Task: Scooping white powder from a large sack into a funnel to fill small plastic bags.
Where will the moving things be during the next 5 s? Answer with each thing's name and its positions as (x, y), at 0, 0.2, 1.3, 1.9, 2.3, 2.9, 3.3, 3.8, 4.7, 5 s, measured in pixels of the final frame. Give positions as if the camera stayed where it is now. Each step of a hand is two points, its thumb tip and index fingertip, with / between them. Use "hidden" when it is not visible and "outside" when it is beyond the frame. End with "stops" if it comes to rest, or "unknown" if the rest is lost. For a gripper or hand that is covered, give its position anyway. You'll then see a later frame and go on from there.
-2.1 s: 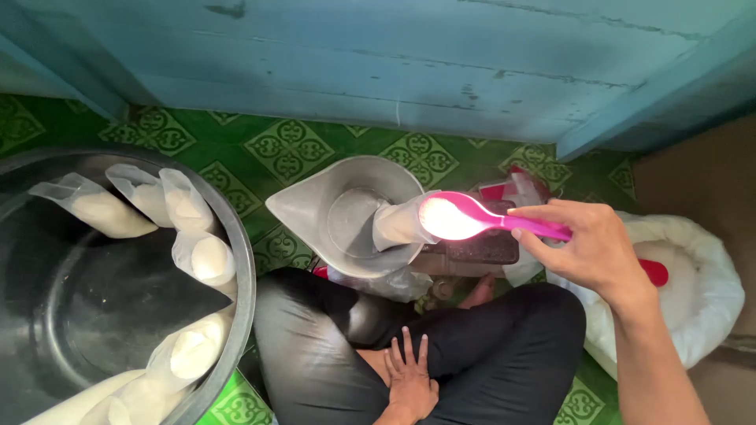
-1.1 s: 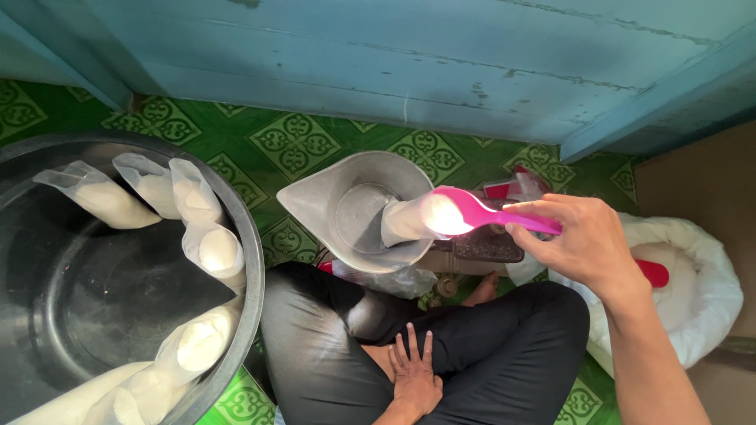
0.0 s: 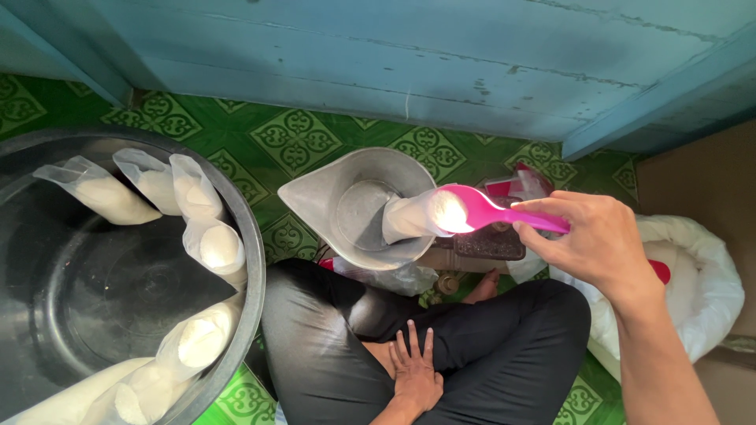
pink plastic spoon: (494, 214) (494, 213) (492, 212) (493, 209) (488, 209) (452, 215) (437, 218) (461, 207) (651, 255) (686, 297)
right hand: (528, 228)/(521, 206) (529, 227)/(522, 205) (524, 225)/(517, 203) (525, 222)/(519, 202) (517, 225)/(511, 201) (471, 224)/(470, 205) (454, 224)/(451, 207) (486, 224)/(477, 203) (674, 289)/(675, 279) (695, 330)/(700, 321)

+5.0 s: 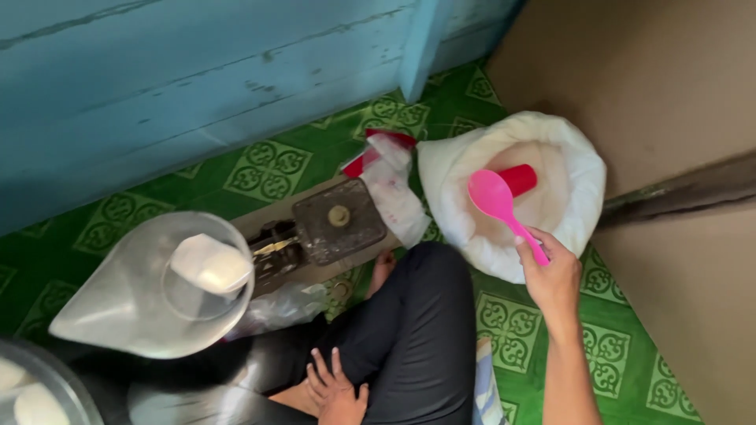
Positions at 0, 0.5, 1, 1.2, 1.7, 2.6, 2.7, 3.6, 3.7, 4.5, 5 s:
pink plastic spoon: (506, 214) (517, 214) (520, 214) (508, 213) (509, 219) (506, 223) (513, 222) (516, 217) (517, 216) (341, 249) (229, 282)
right hand: (522, 245)/(528, 231) (523, 250)/(526, 227) (527, 252)/(528, 229) (514, 243)/(514, 225) (519, 246)/(518, 229) (524, 250)/(510, 249) (522, 251)/(522, 243) (533, 247)/(532, 240) (537, 244)/(537, 236) (377, 257)/(381, 235) (258, 291)/(254, 260)

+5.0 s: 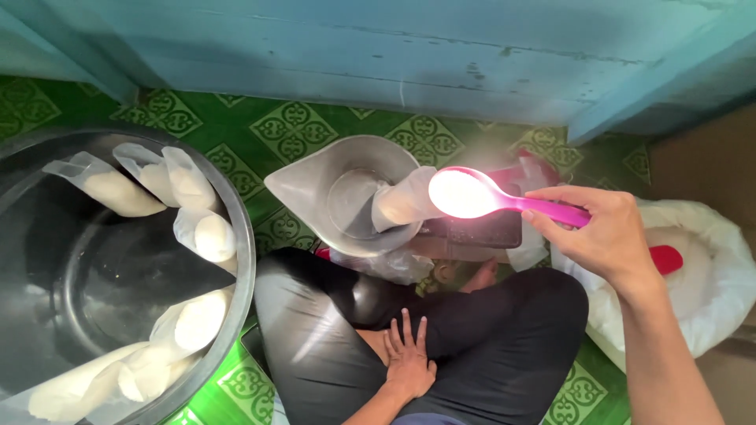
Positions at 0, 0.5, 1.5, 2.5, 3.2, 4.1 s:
pink plastic spoon: (502, 201) (465, 196) (446, 192) (452, 193) (455, 192) (459, 190)
right hand: (531, 219)/(537, 195) (494, 213)/(495, 190) (467, 202)/(469, 183) (474, 202)/(475, 185) (479, 201)/(481, 184) (482, 198)/(493, 183)

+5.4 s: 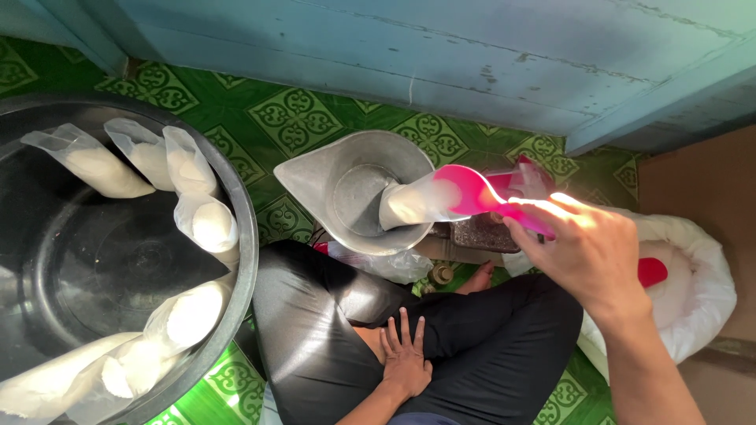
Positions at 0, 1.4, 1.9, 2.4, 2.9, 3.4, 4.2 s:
pink plastic spoon: (490, 202) (595, 233) (674, 283) (669, 321) (642, 311) (650, 311) (628, 302)
left hand: (428, 361)/(417, 318) (423, 366)/(413, 321) (414, 367)/(405, 320) (411, 368)/(410, 323) (418, 366)/(415, 322) (407, 368)/(407, 322) (408, 367)/(407, 322)
right hand: (519, 213)/(523, 202) (618, 264)/(624, 252) (679, 308)/(687, 308) (669, 342)/(675, 336) (634, 333)/(640, 325) (646, 335)/(654, 322) (632, 330)/(627, 322)

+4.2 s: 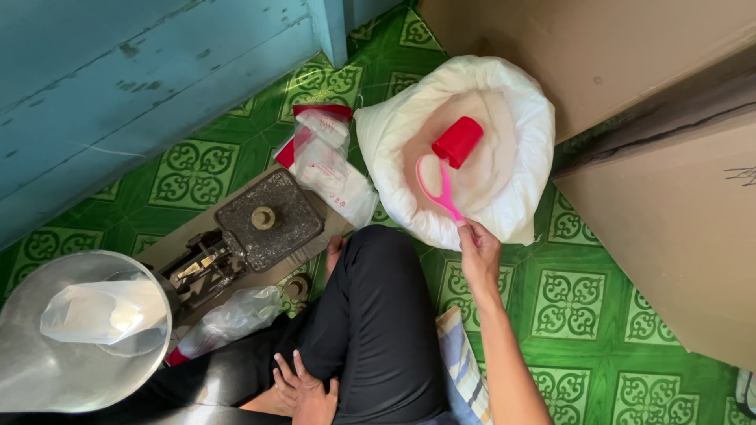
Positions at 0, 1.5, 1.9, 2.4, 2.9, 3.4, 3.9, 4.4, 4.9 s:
pink plastic spoon: (444, 198) (455, 194) (385, 198) (177, 312) (88, 355) (52, 375) (54, 367) stops
left hand: (333, 381)/(293, 355) (334, 381)/(294, 355) (338, 379)/(297, 353) (337, 385)/(299, 357) (319, 402)/(288, 367) (313, 407)/(283, 369) (331, 389)/(271, 379) (312, 409)/(283, 369) (311, 408)/(283, 369)
right hand: (460, 227)/(457, 218) (472, 226)/(475, 212) (415, 220)/(430, 209) (221, 321)/(214, 297) (125, 362)/(112, 332) (87, 385)/(66, 353) (93, 378)/(76, 348) (86, 378)/(69, 352) (87, 378)/(70, 352)

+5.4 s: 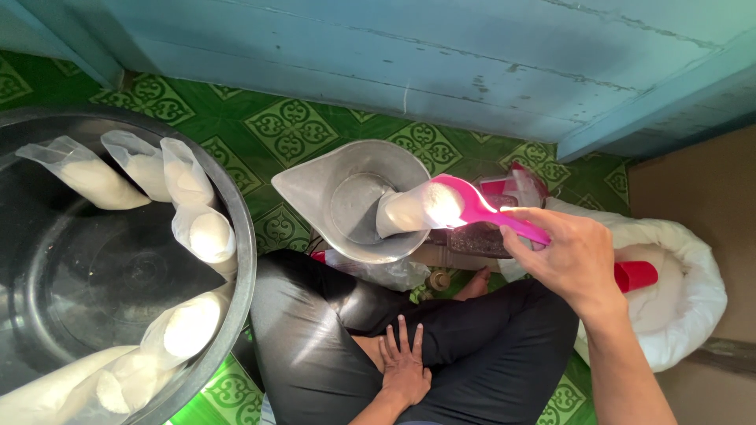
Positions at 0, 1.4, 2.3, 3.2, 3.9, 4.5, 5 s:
pink plastic spoon: (482, 210) (476, 210) (484, 210) (481, 210) (465, 211) (483, 217) (537, 228)
right hand: (513, 233)/(517, 212) (505, 232)/(510, 212) (516, 233)/(519, 211) (508, 233)/(510, 211) (494, 233)/(484, 209) (508, 239)/(512, 219) (562, 257)/(565, 240)

